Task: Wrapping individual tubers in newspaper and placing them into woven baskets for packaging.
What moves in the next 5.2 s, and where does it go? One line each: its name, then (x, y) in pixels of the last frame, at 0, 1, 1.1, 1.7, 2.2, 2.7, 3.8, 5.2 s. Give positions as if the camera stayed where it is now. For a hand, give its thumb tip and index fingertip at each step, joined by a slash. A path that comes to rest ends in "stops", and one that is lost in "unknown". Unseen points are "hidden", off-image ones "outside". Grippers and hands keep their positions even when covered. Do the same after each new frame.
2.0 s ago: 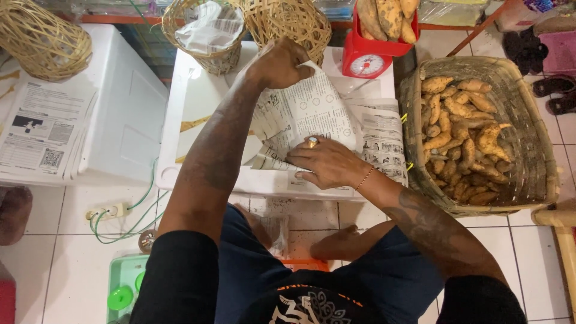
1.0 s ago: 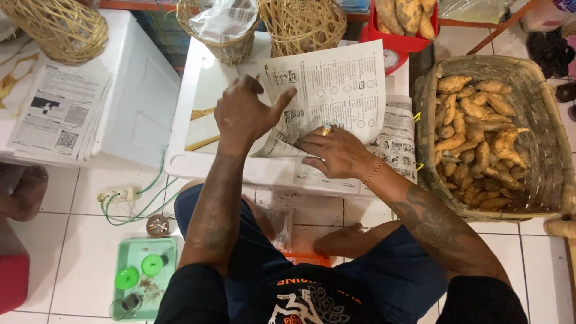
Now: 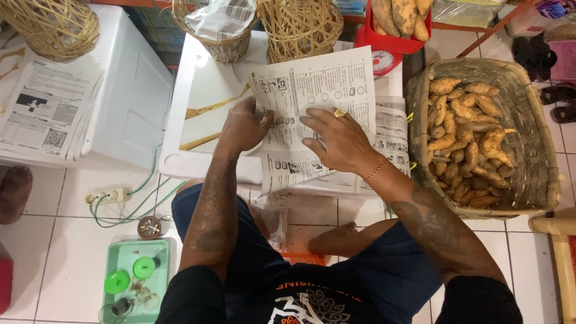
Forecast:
printed newspaper sheet: (308, 112) (312, 120) (312, 120) (307, 118) (305, 121) (311, 117) (306, 135) (303, 160)
left hand: (273, 115)/(260, 117) (288, 125)/(282, 119) (288, 124)/(283, 117) (283, 131)/(280, 116) (285, 125)/(273, 113) (275, 124)/(258, 116) (260, 120)/(258, 118) (251, 136)/(243, 135)
right hand: (305, 141)/(301, 121) (300, 144)/(301, 137) (299, 145)/(302, 138) (305, 132)/(307, 130) (309, 103)/(308, 97) (344, 115)/(350, 107) (346, 112)/(345, 113) (337, 125)/(336, 103)

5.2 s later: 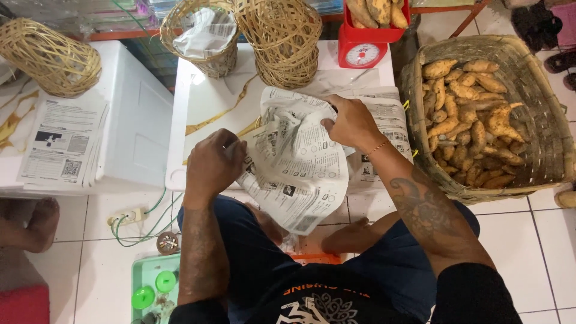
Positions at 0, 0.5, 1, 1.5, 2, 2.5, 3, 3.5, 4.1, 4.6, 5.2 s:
printed newspaper sheet: (297, 160) (297, 157) (280, 166) (275, 165) (273, 143) (286, 140) (278, 144) (285, 146) (287, 145) (277, 141) (280, 138)
left hand: (243, 143)/(236, 144) (271, 128)/(267, 133) (261, 128)/(261, 123) (235, 126)/(234, 123) (261, 118)/(239, 94) (267, 131)/(242, 94) (266, 134)/(253, 106) (270, 134)/(254, 100) (282, 133)/(258, 84) (298, 198)/(290, 159) (303, 184)/(290, 153)
right hand: (327, 122)/(324, 102) (325, 121)/(323, 103) (322, 126)/(329, 109) (316, 125)/(323, 112) (327, 109)/(337, 109) (345, 99)/(352, 117) (303, 148)/(305, 134) (325, 132)/(330, 106) (312, 113)/(320, 87) (310, 118)/(316, 89) (302, 156)/(302, 141)

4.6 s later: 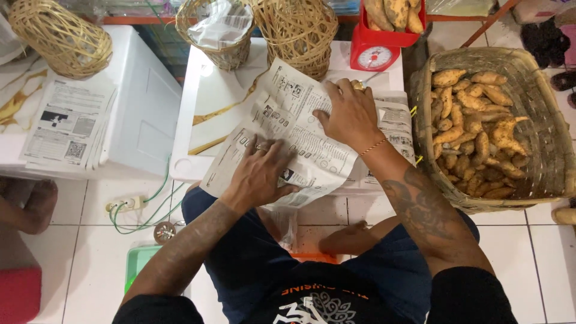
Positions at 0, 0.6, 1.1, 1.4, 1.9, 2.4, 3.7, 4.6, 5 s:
printed newspaper sheet: (284, 135) (288, 132) (292, 130) (295, 135) (294, 135) (296, 133) (295, 129) (300, 123) (298, 123)
left hand: (302, 193)/(296, 154) (309, 178)/(296, 147) (264, 118)/(253, 117) (264, 120)/(258, 119) (268, 116)/(262, 116) (274, 108)/(269, 107) (276, 109)/(272, 107) (288, 151)/(284, 155) (292, 125)/(287, 130)
right hand: (318, 114)/(326, 85) (308, 151)/(309, 137) (299, 146)/(297, 134) (296, 156)/(298, 146) (295, 150)/(305, 145) (294, 140)/(299, 139) (303, 146)/(310, 146) (301, 133)/(306, 134) (303, 128)/(301, 123)

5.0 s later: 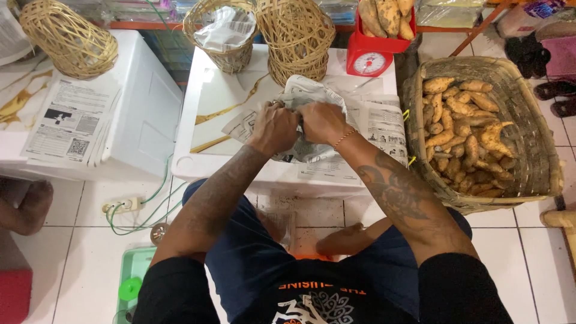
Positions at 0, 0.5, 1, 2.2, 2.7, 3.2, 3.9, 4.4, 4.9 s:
printed newspaper sheet: (301, 121) (295, 117) (301, 121) (311, 122) (317, 123) (315, 128) (315, 126) (308, 121) (312, 122)
left hand: (296, 123)/(291, 128) (300, 161)/(303, 163) (291, 162)/(294, 167) (293, 161)/(296, 163) (297, 137)/(282, 118) (285, 114)/(276, 116) (286, 112)/(286, 112) (272, 94)/(262, 80) (287, 87)/(280, 71)
right hand: (306, 126)/(304, 122) (335, 97)/(335, 91) (310, 146)/(305, 143) (313, 141)/(310, 134) (342, 153)/(340, 145) (377, 64)/(387, 57) (328, 107)/(331, 102) (336, 97)/(339, 99) (339, 108)/(344, 107)

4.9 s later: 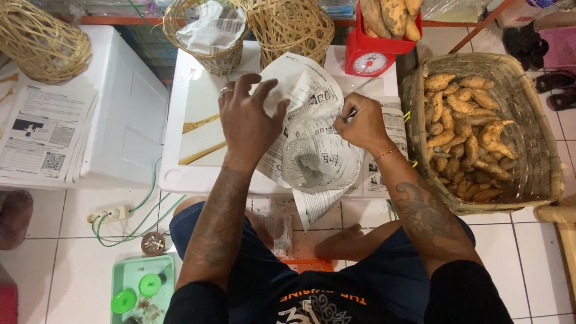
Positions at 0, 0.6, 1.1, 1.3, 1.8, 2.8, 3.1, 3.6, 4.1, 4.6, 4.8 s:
curved orange sweet potato: (413, 6) (413, 6) (413, 6) (413, 6) (413, 6) (413, 6) (413, 6) (413, 6) (413, 6) (413, 6) outside
left hand: (283, 100)/(275, 83) (306, 107)/(306, 100) (292, 119)/(293, 108) (286, 119)/(290, 106) (285, 131)/(280, 111) (282, 129)/(281, 117) (292, 139)/(284, 120) (285, 136)/(280, 123) (289, 144)/(283, 129) (277, 142)/(278, 128) (280, 139)/(279, 128)
right hand: (340, 118)/(346, 117) (336, 103)/(345, 91) (339, 110)/(345, 99) (329, 118)/(338, 102) (310, 199)/(316, 188) (311, 190)/(316, 181) (313, 206)/(312, 195) (312, 202)/(312, 187) (310, 203)/(314, 189) outside outside

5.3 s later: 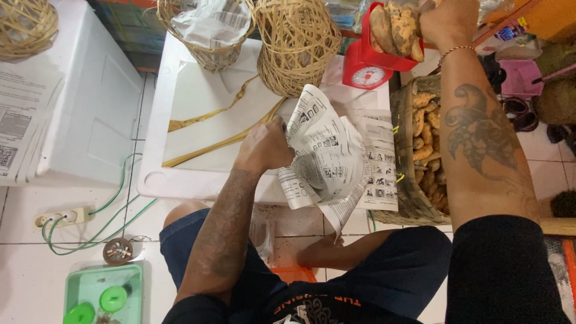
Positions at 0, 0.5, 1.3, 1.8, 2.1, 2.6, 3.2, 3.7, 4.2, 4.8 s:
curved orange sweet potato: (427, 7) (322, 168) (313, 167) (309, 160) (310, 159) (317, 161) stops
brownish sweet potato: hidden hidden hidden hidden hidden (420, 18) (413, 12) (422, 6) (377, 81) (324, 169)
right hand: (448, 18)/(459, 13) (330, 172)/(329, 160) (322, 157)/(322, 153) (319, 159)/(319, 151) (324, 165)/(325, 154) (330, 152)/(335, 147) (412, 4)/(423, 25) (434, 5)/(437, 10) (449, 53)/(449, 42) (318, 184)/(318, 180)

